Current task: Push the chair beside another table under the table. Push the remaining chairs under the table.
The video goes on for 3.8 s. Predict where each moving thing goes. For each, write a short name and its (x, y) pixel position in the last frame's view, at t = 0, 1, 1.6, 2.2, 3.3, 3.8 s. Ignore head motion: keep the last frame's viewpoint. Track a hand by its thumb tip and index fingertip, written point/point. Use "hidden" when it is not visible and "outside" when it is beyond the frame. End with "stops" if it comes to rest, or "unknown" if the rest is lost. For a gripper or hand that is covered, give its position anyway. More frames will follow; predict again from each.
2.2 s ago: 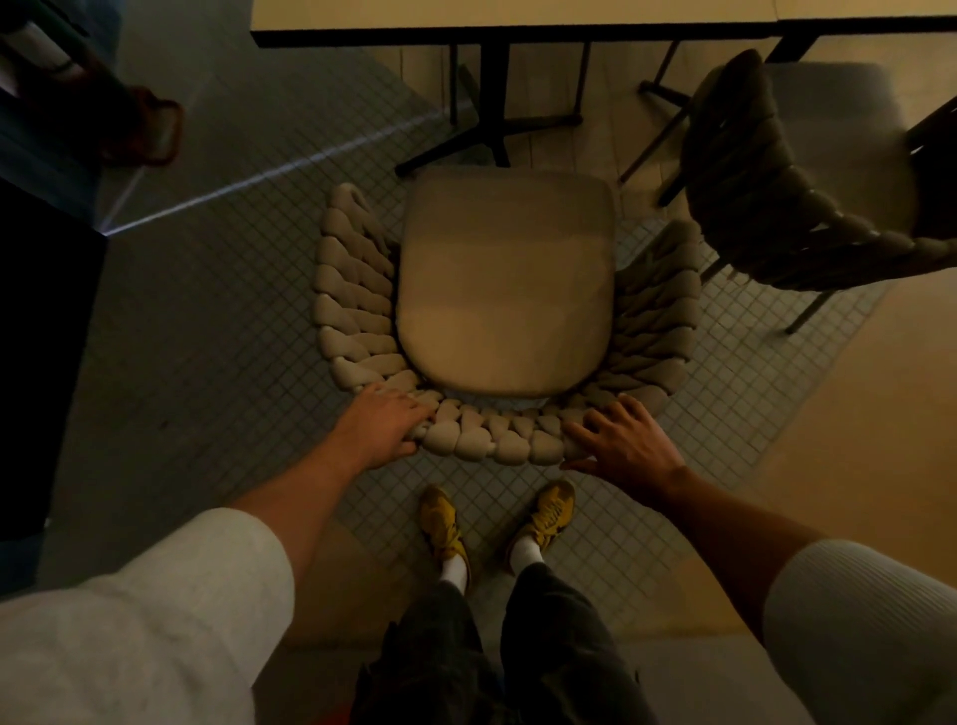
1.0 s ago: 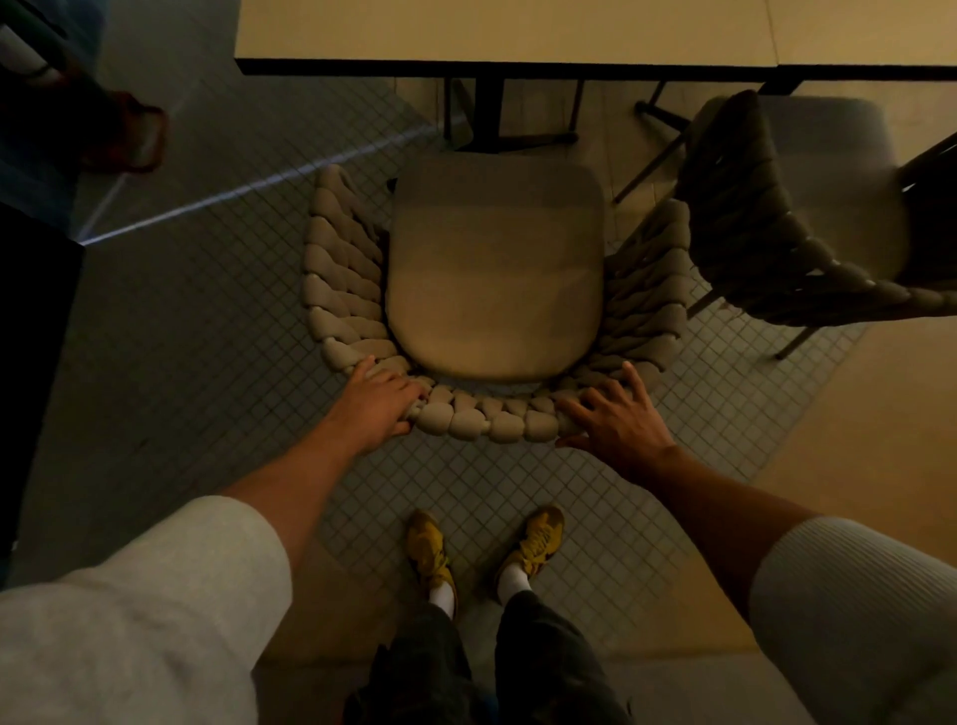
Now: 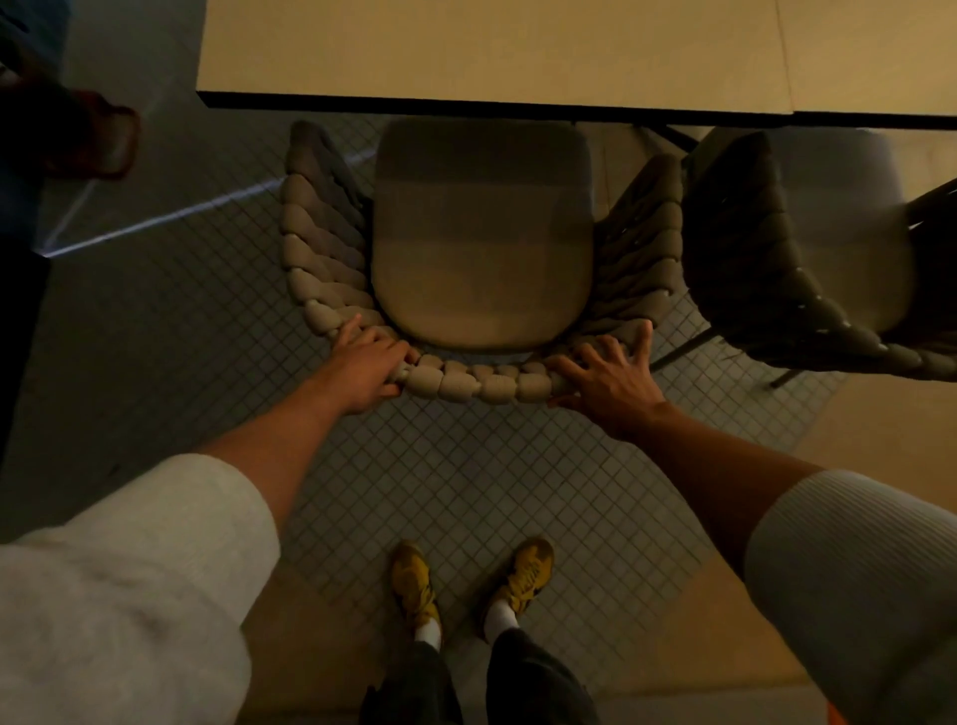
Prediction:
woven-back beige chair: (481, 269) (485, 250) stops
woven-back beige chair: (822, 254) (822, 254) (822, 254) (822, 254) (822, 254) (844, 267)
left hand: (401, 389)/(408, 356) (411, 355)/(427, 325) (411, 355)/(429, 324) (584, 326)/(592, 275) outside/(911, 269) (847, 233)/(774, 216)
right hand: (551, 402)/(551, 365) (558, 360)/(557, 327) (554, 360)/(561, 316) (756, 394)/(795, 338) outside outside

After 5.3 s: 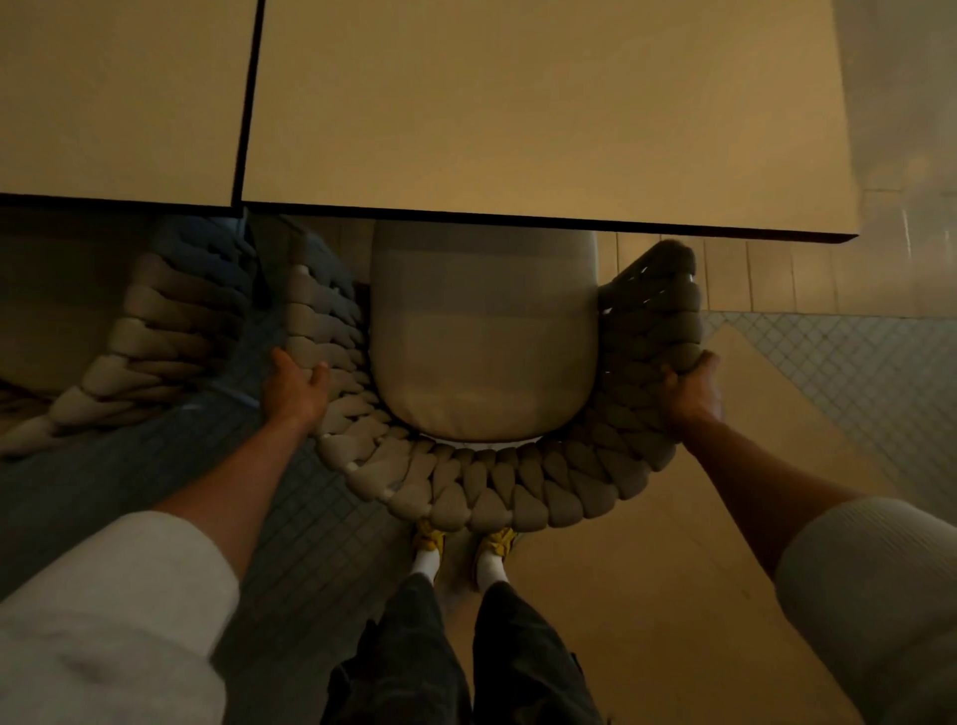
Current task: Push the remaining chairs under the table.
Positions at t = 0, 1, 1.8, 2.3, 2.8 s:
left hand: (324, 368)/(273, 352) (327, 364)/(269, 342) (315, 423)/(283, 403) (280, 486)/(244, 473) outside
right hand: (666, 369)/(689, 364) (660, 373)/(686, 366) (645, 415)/(680, 370) (492, 455)/(529, 413) (192, 543)/(274, 499)

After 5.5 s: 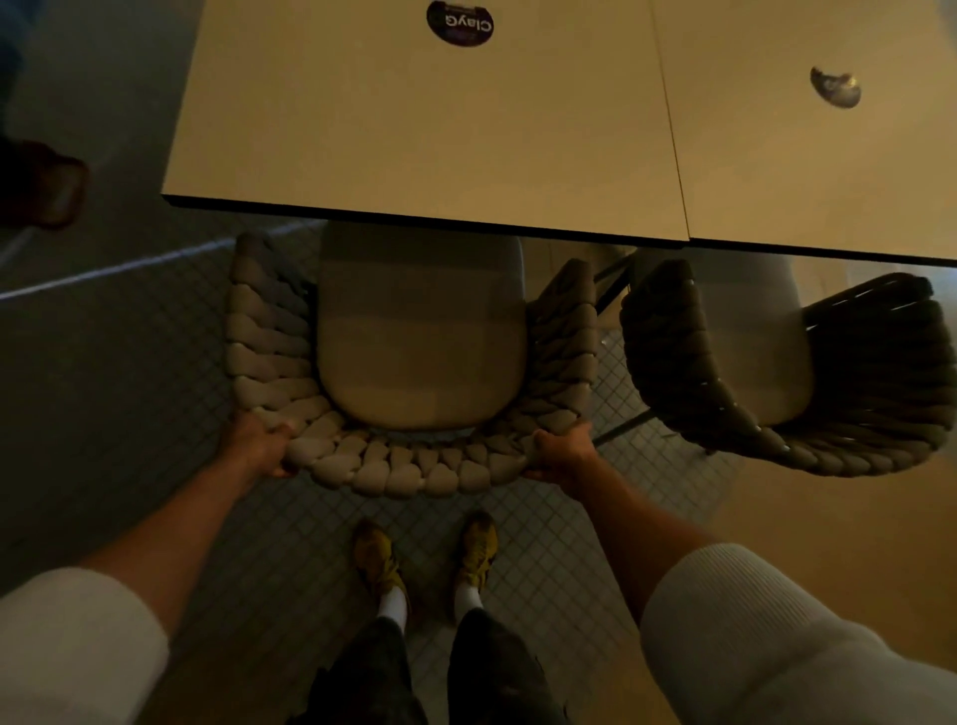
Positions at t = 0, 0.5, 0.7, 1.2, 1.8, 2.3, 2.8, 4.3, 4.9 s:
right hand: (531, 435)/(554, 420) (530, 435)/(551, 426) (530, 435)/(551, 426) (543, 429)/(582, 422) (537, 404)/(573, 384) (539, 399)/(581, 379) (460, 395)/(511, 362) outside outside

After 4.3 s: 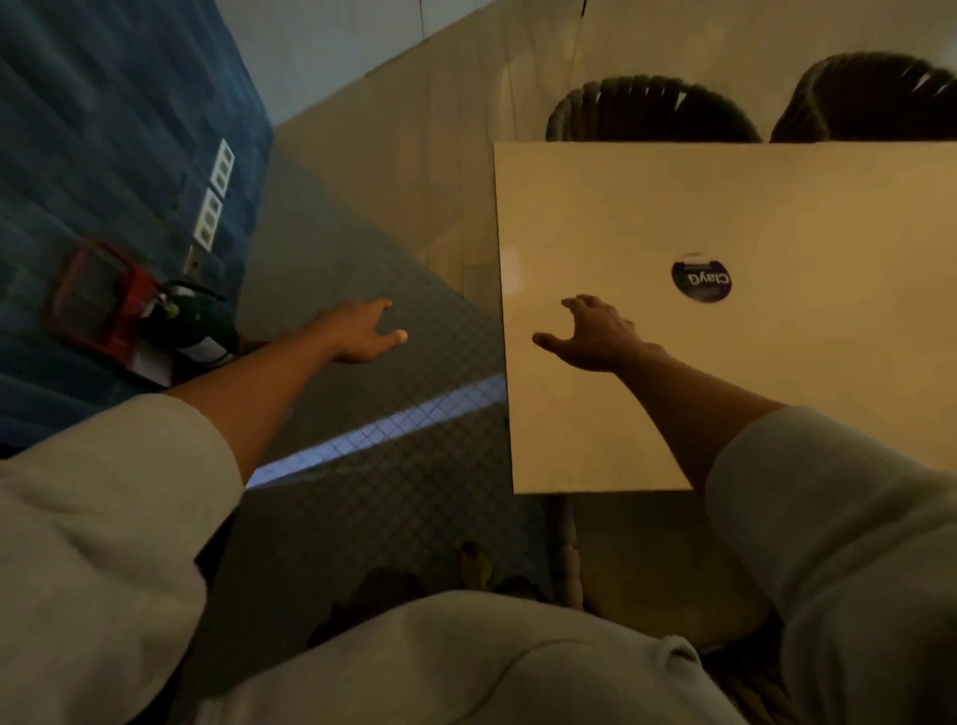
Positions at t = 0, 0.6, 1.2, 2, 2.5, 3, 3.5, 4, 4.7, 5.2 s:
woven-back beige chair: (652, 114) (652, 114) (652, 114) (652, 114) (652, 114) (652, 114) (652, 114) (656, 132) (635, 152) (635, 168)
left hand: (406, 335)/(385, 300) (368, 155)/(362, 138) (415, 36)/(413, 27) outside outside outside (754, 51)/(778, 72) (727, 101)/(748, 124) (717, 115)/(735, 129) (717, 111)/(737, 123)
right hand: (535, 338)/(566, 301) (475, 182)/(512, 172) (501, 82)/(536, 107) (576, 16)/(599, 32) (629, 25)/(648, 56) (665, 79)/(665, 118) (642, 102)/(612, 138) (581, 126)/(549, 127) (561, 110)/(541, 113) (564, 121)/(543, 125)

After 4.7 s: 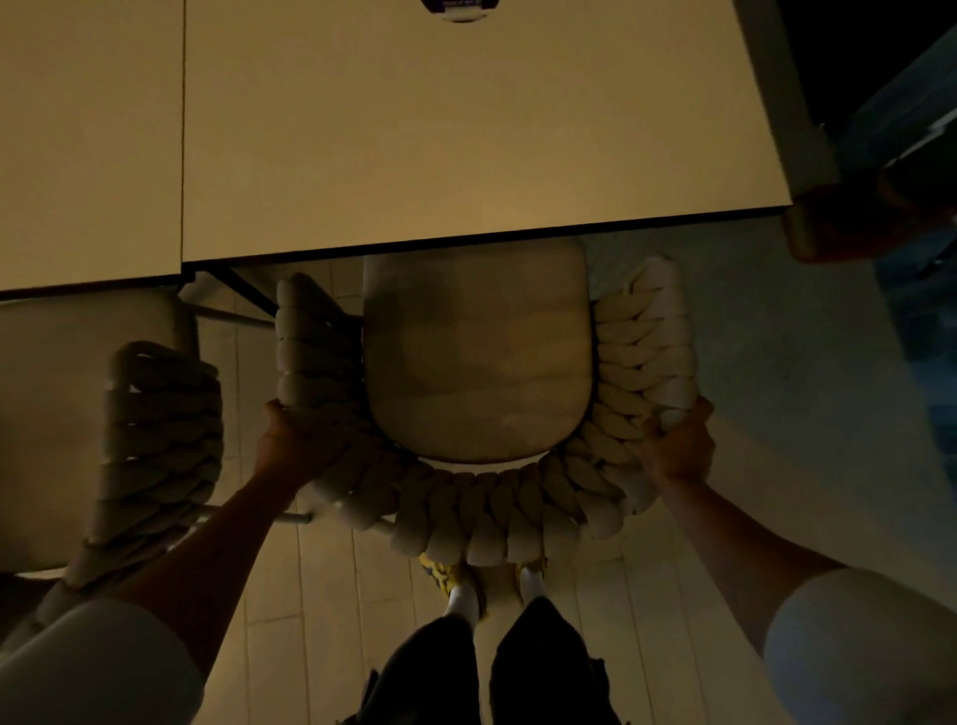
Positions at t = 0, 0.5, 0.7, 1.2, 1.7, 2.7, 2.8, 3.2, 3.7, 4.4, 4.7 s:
woven-back beige chair: (481, 396) (473, 387) (473, 388) (475, 389) (480, 387) (473, 350) stops
woven-back beige chair: (90, 448) (90, 448) (90, 448) (90, 448) (90, 448) (90, 448) (90, 448) outside outside (33, 487) (44, 514)
left hand: (335, 432)/(299, 412) (340, 428)/(298, 411) (334, 412)/(292, 403) (334, 430)/(281, 411) (342, 428)/(289, 411) outside outside outside outside outside outside
right hand: (652, 419)/(691, 403) (644, 385)/(684, 364) (641, 387)/(684, 367) (640, 386)/(684, 369) (640, 390)/(683, 372) (266, 494)/(330, 435) (194, 515)/(279, 451) (21, 564)/(143, 478) (18, 503)/(135, 454) (94, 518)/(155, 473) (103, 575)/(157, 541)

